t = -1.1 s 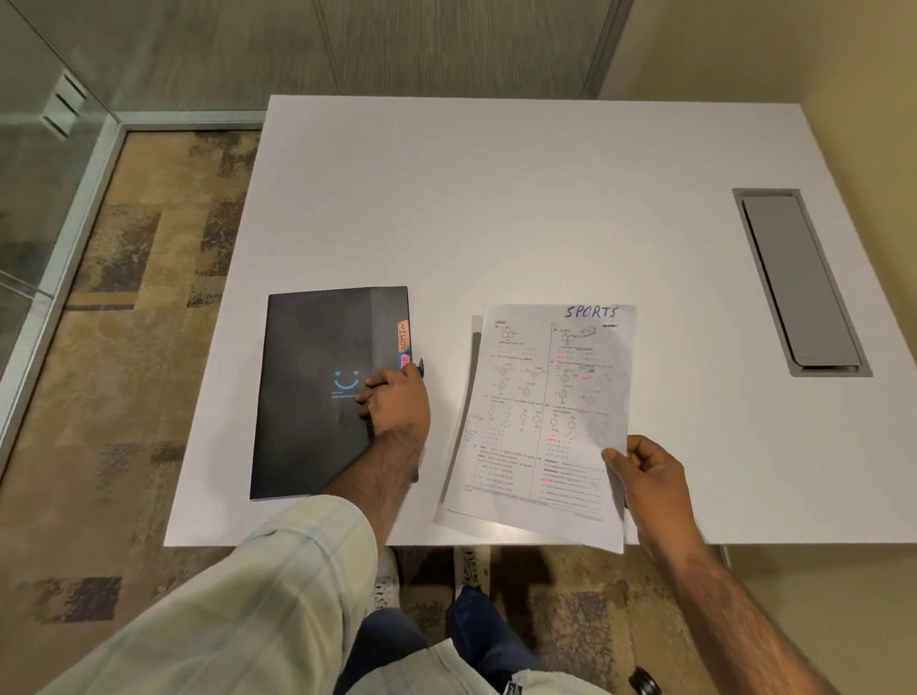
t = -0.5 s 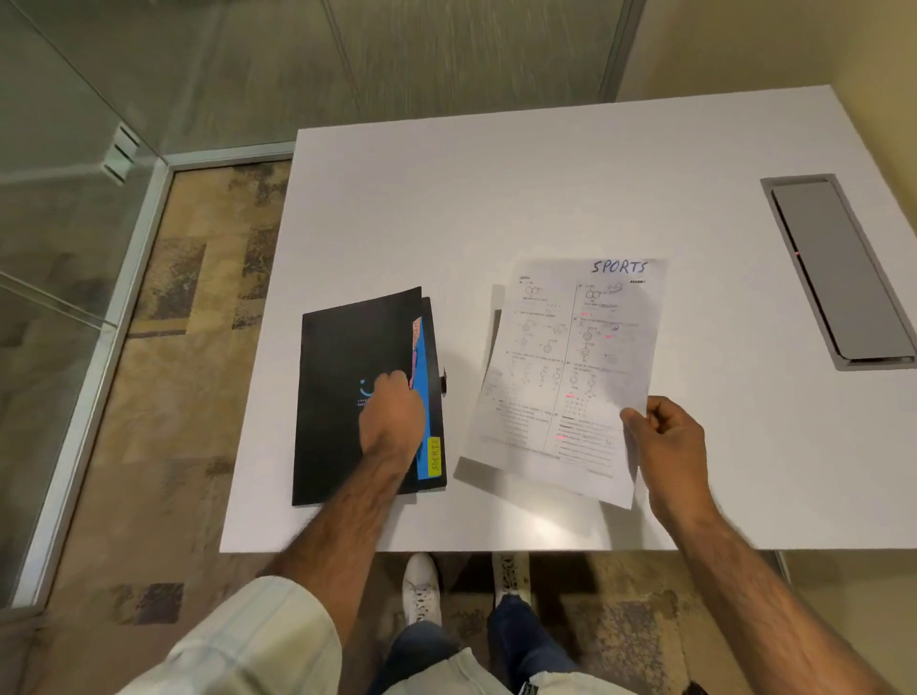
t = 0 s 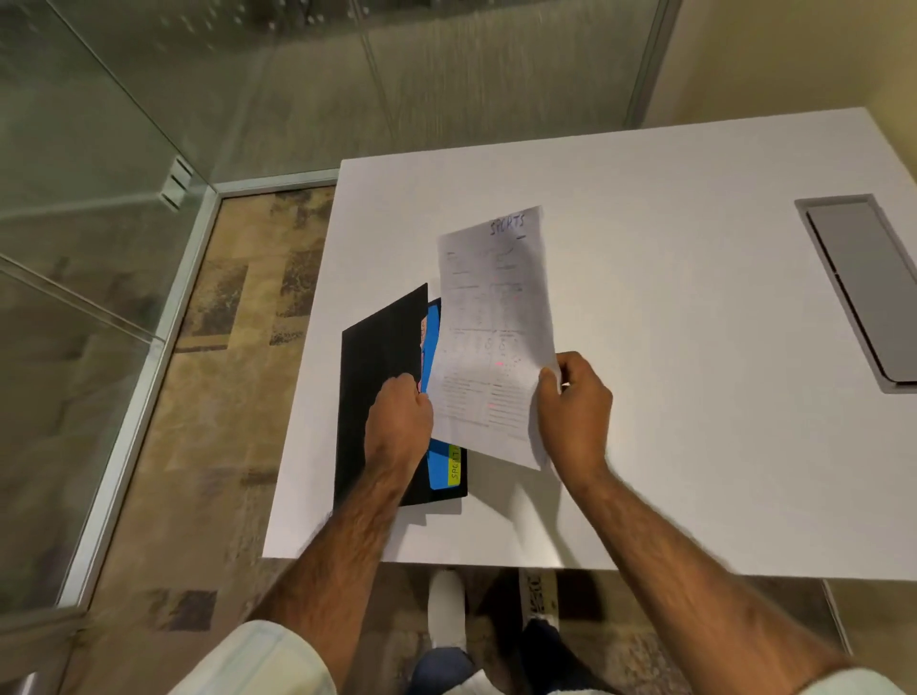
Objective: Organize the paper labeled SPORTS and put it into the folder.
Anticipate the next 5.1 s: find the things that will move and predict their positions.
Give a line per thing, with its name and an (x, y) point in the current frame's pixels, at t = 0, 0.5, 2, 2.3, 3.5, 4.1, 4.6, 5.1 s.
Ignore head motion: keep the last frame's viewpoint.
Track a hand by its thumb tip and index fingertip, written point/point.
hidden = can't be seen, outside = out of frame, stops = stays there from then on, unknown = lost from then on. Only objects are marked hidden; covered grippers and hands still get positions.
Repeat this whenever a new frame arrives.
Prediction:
white paper labeled SPORTS: (491, 341) (453, 377) (424, 375) (431, 375) (428, 367) (431, 362) hidden hidden
black folder with blue smiley: (384, 394) (371, 389) (364, 384) (366, 384) (383, 377) (390, 377) (418, 392) (421, 393)
left hand: (424, 393)/(416, 401) (411, 384)/(405, 397) (395, 377)/(387, 392) (398, 381)/(387, 394) (416, 373)/(404, 383) (420, 368)/(410, 374) (472, 373)/(469, 362) (442, 405)/(417, 374)
right hand: (556, 372)/(545, 376) (510, 398)/(513, 419) (463, 388)/(460, 390) (475, 386)/(472, 394) (456, 378)/(454, 389) (448, 388)/(448, 391) (518, 419)/(514, 420) (485, 397)/(500, 358)

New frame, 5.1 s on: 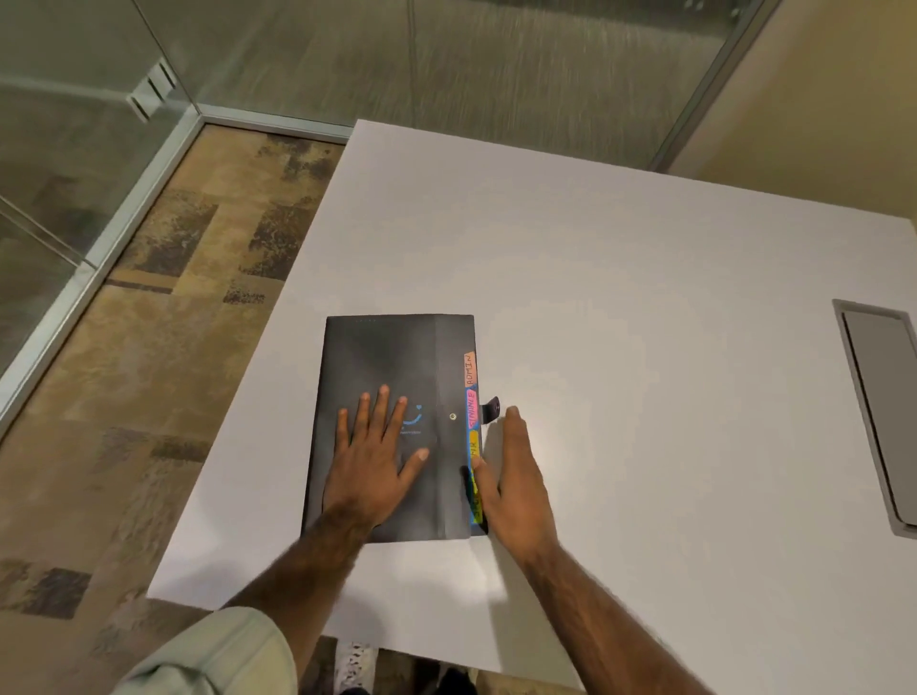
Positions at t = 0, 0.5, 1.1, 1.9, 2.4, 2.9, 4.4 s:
black folder with blue smiley: (397, 424) (396, 421) (397, 422) (394, 422) (408, 442) (629, 421) (712, 384)
left hand: (420, 445)/(397, 399) (421, 449)/(395, 398) (422, 450)/(396, 398) (372, 450)/(334, 407) (344, 417)/(340, 423) (543, 391)/(549, 380) (672, 383)/(651, 354)
right hand: (477, 454)/(504, 409) (443, 452)/(457, 409) (440, 456)/(457, 412) (444, 470)/(469, 426) (491, 458)/(488, 465) (716, 449)/(727, 448) (767, 407)/(775, 386)

